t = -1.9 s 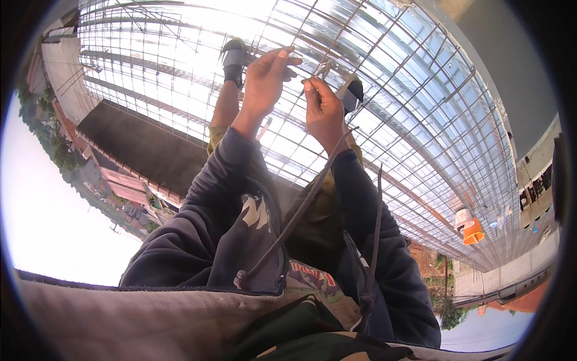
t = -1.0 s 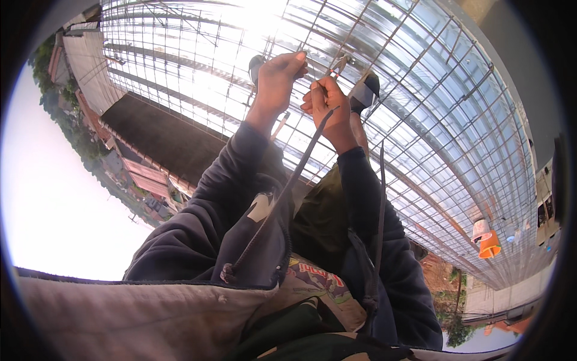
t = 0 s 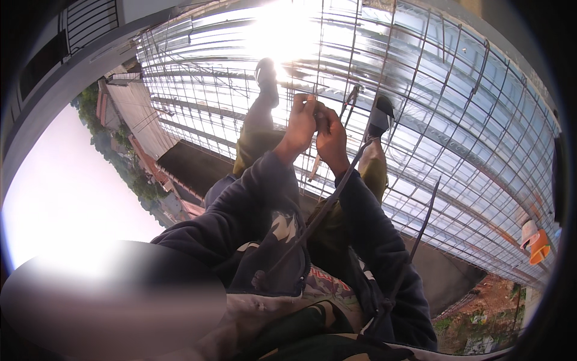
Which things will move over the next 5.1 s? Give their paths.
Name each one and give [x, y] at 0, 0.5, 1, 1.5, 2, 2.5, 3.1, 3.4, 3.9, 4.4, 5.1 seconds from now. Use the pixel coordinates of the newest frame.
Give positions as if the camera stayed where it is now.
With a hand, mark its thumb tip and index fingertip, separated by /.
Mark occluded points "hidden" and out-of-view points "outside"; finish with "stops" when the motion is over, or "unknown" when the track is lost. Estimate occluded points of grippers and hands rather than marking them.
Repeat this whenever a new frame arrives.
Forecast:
thin metal tie wire: [316, 104] [291, 66] [287, 67] [276, 91] [290, 100] [306, 87] [303, 84] [314, 84] [318, 85] [320, 89] [353, 95]
left hand: [312, 98]/[315, 97] [279, 58]/[287, 65] [283, 70]/[290, 75] [264, 51]/[269, 57] [240, 49]/[247, 58] [304, 74]/[313, 82] [295, 63]/[304, 70] [306, 72]/[307, 61] [314, 79]/[316, 86] [317, 83]/[320, 91] [329, 103]/[324, 114]
right hand: [321, 115]/[315, 108] [296, 69]/[304, 65] [290, 63]/[291, 59] [275, 89]/[284, 86] [293, 99]/[289, 99] [307, 90]/[308, 87] [304, 86]/[311, 83] [313, 89]/[315, 86] [321, 83]/[331, 79] [333, 86]/[331, 86] [386, 80]/[380, 80]

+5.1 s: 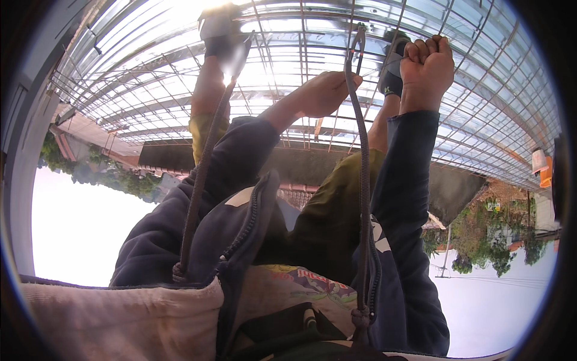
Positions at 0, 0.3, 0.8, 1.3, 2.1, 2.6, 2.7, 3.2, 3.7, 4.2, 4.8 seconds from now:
thin metal tie wire: [397, 63] [406, 70] [406, 65] [417, 54] [364, 53] [311, 4] outside outside outside outside outside
left hand: [361, 80]/[350, 93] [355, 92]/[347, 92] [360, 92]/[357, 86] [316, 71]/[310, 67] [243, 6]/outside outside outside outside outside stops
right hand: [442, 39]/[435, 40] [468, 51]/[460, 51] [463, 51]/[454, 37] [431, 52]/[425, 40] [370, 49]/[367, 45] [311, 2]/[310, 1] outside outside outside outside outside

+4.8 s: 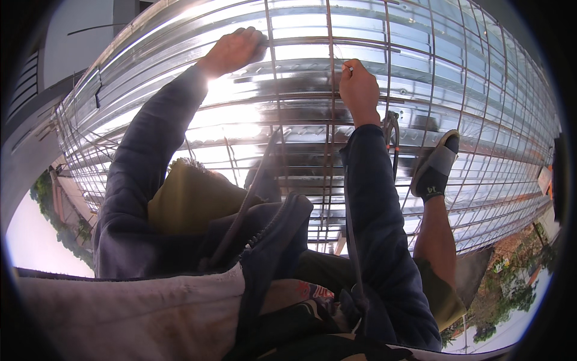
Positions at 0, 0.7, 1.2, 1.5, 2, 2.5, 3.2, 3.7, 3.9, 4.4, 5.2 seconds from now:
thin metal tie wire: [345, 68] [371, 44] [308, 42] [323, 86] [304, 86] [359, 73] [355, 75] [344, 76] [352, 78] [353, 76] [327, 72]
left hand: [263, 47]/[255, 38] [344, 52]/[346, 72] [294, 48]/[284, 58] [292, 95]/[299, 89] [293, 88]/[293, 78] [273, 76]/[265, 78] [288, 84]/[277, 93] [287, 86]/[276, 92] [285, 85]/[275, 93] [278, 89]/[267, 91] [227, 53]/[222, 45]
right hand: [347, 68]/[346, 66] [439, 11]/[432, 11] [332, 70]/[328, 53] [343, 81]/[342, 91] [317, 91]/[314, 85] [376, 85]/[376, 83] [364, 83]/[367, 84] [352, 78]/[353, 79] [359, 82]/[361, 85] [359, 86]/[361, 85] [329, 81]/[333, 81]

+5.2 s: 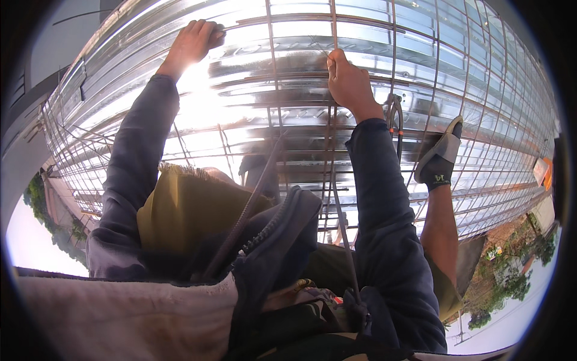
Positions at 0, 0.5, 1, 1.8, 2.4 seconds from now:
thin metal tie wire: [326, 52] [335, 54] [352, 44] [337, 31] [330, 24]
left hand: [219, 34]/[214, 26] [221, 38]/[215, 29] [221, 37]/[213, 28] [223, 36]/[215, 28] [288, 13]/outside
right hand: [330, 62]/[333, 62] [338, 60]/[339, 59] [363, 49]/[359, 46] [340, 31]/[342, 29] [341, 35]/[341, 37]

